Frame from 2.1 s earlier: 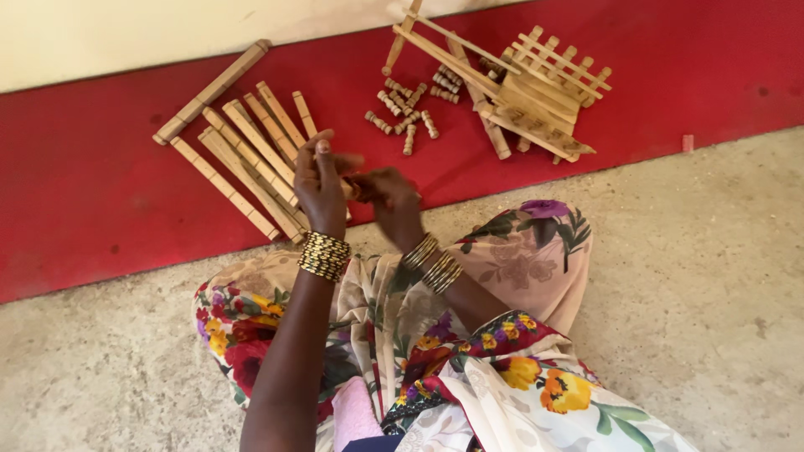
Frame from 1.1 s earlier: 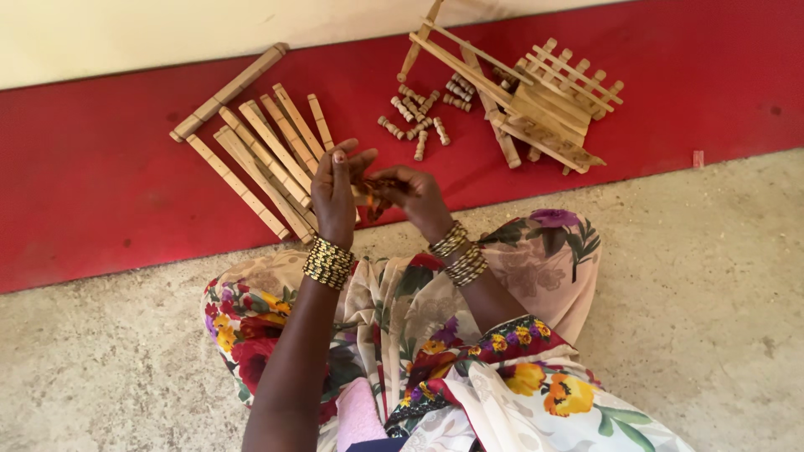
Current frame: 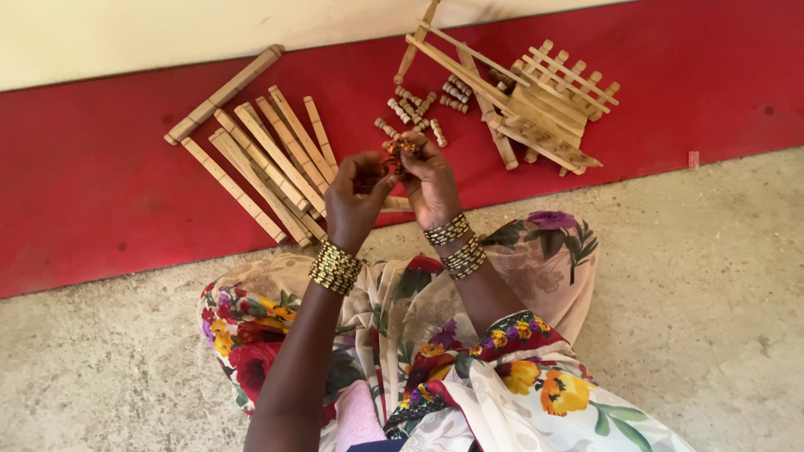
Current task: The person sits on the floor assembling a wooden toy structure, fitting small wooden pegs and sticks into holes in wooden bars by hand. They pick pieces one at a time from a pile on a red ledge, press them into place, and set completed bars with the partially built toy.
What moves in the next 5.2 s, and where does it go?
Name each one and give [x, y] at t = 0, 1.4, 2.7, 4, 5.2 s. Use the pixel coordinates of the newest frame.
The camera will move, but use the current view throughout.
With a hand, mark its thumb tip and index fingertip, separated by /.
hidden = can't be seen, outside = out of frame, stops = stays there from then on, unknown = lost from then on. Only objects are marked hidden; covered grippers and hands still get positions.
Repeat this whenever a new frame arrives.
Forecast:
long grooved wooden bar: [387, 202] [368, 200] [366, 195] [364, 172] [361, 184]
small orange patterned rag: [398, 154] hidden [381, 191] hidden hidden
left hand: [388, 179]/[380, 166] [326, 154]/[347, 151] [308, 153]/[327, 151] [328, 135]/[327, 121] [325, 144]/[332, 117]
right hand: [404, 154]/[403, 141] [384, 212]/[377, 180] [384, 195]/[382, 180] [368, 181]/[371, 161] [360, 188]/[350, 166]

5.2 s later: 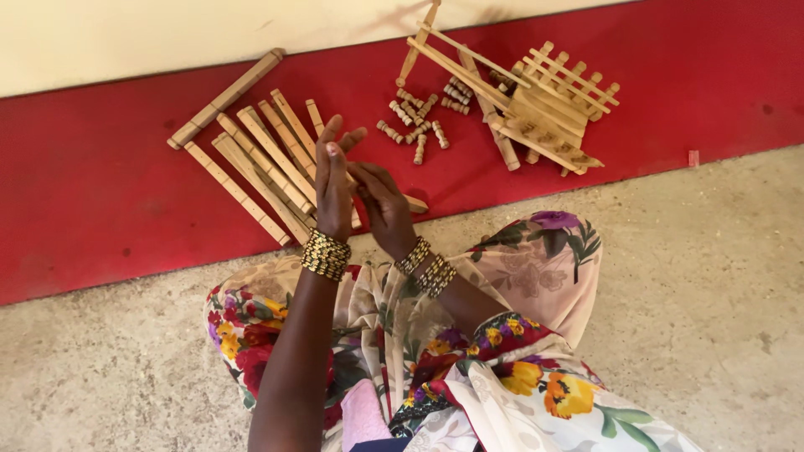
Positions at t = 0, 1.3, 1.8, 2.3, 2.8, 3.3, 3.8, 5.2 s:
long grooved wooden bar: [364, 186] [362, 194] [362, 191] [367, 197] [368, 199] [366, 193] [366, 199] [369, 169]
small orange patterned rag: hidden [393, 199] [402, 199] [411, 200] [416, 201] [398, 198] [417, 200] [392, 185]
left hand: [329, 147]/[335, 120] [327, 151]/[342, 135] [333, 155]/[355, 145] [331, 153]/[348, 148] [329, 154]/[346, 149] [335, 148]/[353, 143] [327, 158]/[343, 151] [333, 140]/[341, 133]
right hand: [363, 190]/[353, 168] [396, 192]/[393, 182] [369, 191]/[357, 175] [408, 192]/[405, 187] [408, 192]/[406, 178] [391, 189]/[387, 182] [413, 187]/[404, 183] [375, 187]/[387, 171]

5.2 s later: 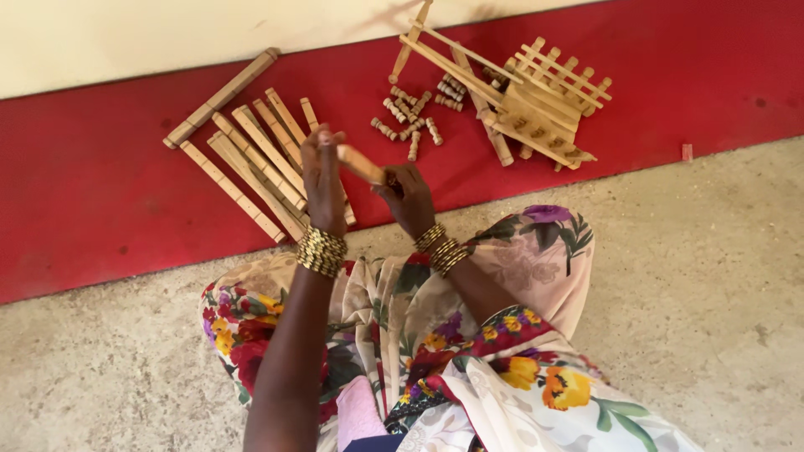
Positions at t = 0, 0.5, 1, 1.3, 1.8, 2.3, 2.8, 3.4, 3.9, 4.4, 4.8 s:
long grooved wooden bar: [363, 166] [362, 184] [360, 185] [351, 183] [367, 200] [356, 190] [353, 181] [364, 182] [364, 168] [346, 175] [306, 122]
small orange patterned rag: [387, 182] [375, 184] [386, 193] hidden hidden hidden [360, 157] [353, 164] [363, 152] [382, 190] [375, 183]
left hand: [326, 137]/[334, 130] [330, 148]/[350, 167] [313, 147]/[345, 148] [324, 156]/[347, 151] [331, 172]/[344, 155] [329, 149]/[352, 142] [314, 157]/[355, 141] [353, 174]/[362, 136] [342, 169]/[367, 150] [363, 182]/[356, 171] [332, 149]/[345, 142]
right hand: [370, 184]/[381, 168] [385, 192]/[377, 171] [389, 189]/[381, 177] [358, 176]/[353, 155] [401, 196]/[401, 199] [367, 185]/[358, 171] [370, 194]/[365, 171] [373, 186]/[366, 165] [385, 164]/[375, 149] [387, 193]/[382, 173] [378, 182]/[371, 173]

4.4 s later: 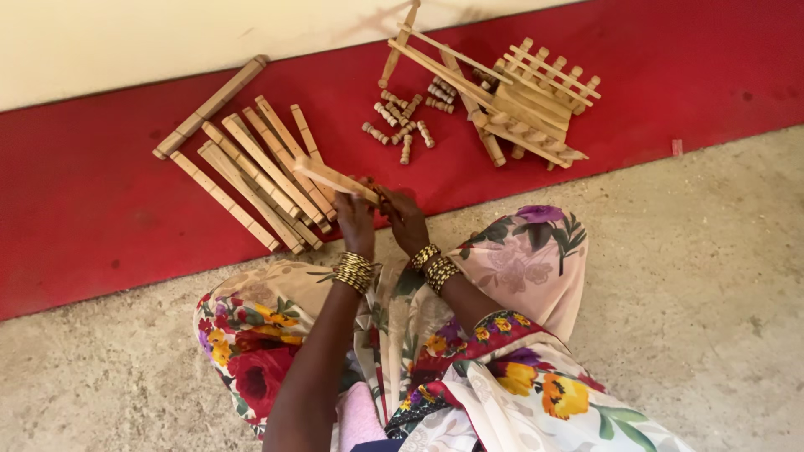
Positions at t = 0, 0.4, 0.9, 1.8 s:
long grooved wooden bar: [339, 181] [298, 129] [307, 112] [367, 127]
left hand: [356, 187]/[349, 176] [324, 155]/[337, 147] [351, 171]/[359, 180] [350, 186]/[379, 182]
right hand: [381, 197]/[376, 177] [371, 186]/[364, 178] [394, 187]/[386, 174] [383, 180]/[380, 167]

